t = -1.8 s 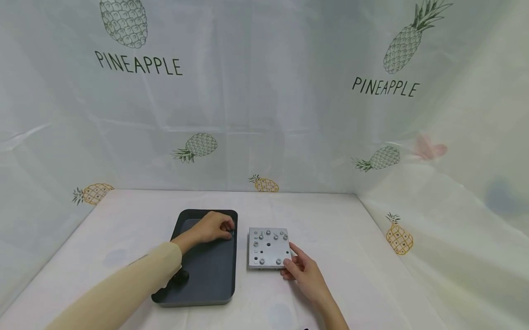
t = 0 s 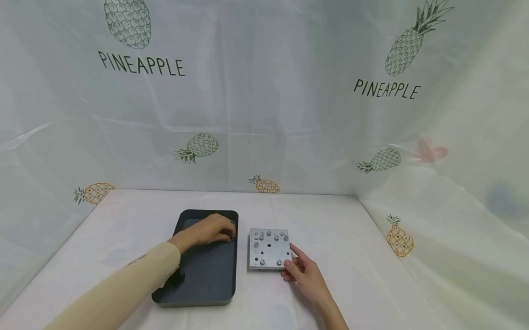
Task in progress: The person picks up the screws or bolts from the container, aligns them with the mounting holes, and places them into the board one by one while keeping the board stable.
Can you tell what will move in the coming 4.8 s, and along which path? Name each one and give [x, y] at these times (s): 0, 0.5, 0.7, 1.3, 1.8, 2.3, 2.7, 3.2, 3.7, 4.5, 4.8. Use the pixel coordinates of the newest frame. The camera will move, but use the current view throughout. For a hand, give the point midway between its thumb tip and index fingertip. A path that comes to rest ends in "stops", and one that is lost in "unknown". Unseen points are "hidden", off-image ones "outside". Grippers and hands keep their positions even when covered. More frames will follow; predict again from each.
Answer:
long silver bolt: hidden [229, 237] [229, 238] [229, 233] [230, 230] [235, 224] [242, 223] [249, 231] [254, 242] [257, 254] [258, 256]
left hand: [231, 243] [230, 240] [230, 240] [230, 237] [231, 232] [234, 226] [243, 226] [250, 233] [255, 242] [257, 256] [257, 259]

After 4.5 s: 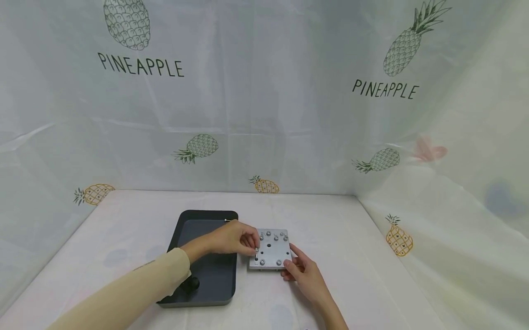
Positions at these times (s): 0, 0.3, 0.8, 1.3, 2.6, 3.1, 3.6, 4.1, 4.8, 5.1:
thin silver screw: [228, 220] [228, 220] [228, 220] hidden [223, 224] [226, 224] [225, 223] [228, 220] [242, 214] [250, 216]
left hand: [257, 256] [257, 259] [257, 262] [248, 233] [223, 226] [224, 227] [223, 224] [226, 221] [242, 213] [250, 215]

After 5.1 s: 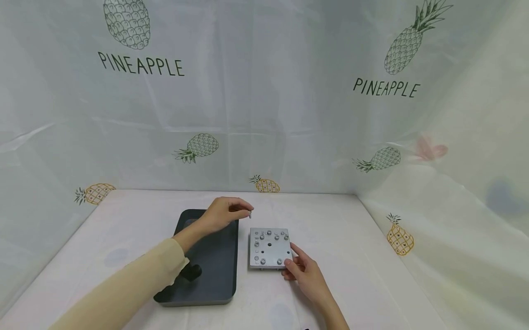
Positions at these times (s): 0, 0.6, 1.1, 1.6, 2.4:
thin silver screw: [250, 215] [262, 229] [263, 247] stops
left hand: [251, 214] [264, 228] [265, 246] [265, 252] [265, 253]

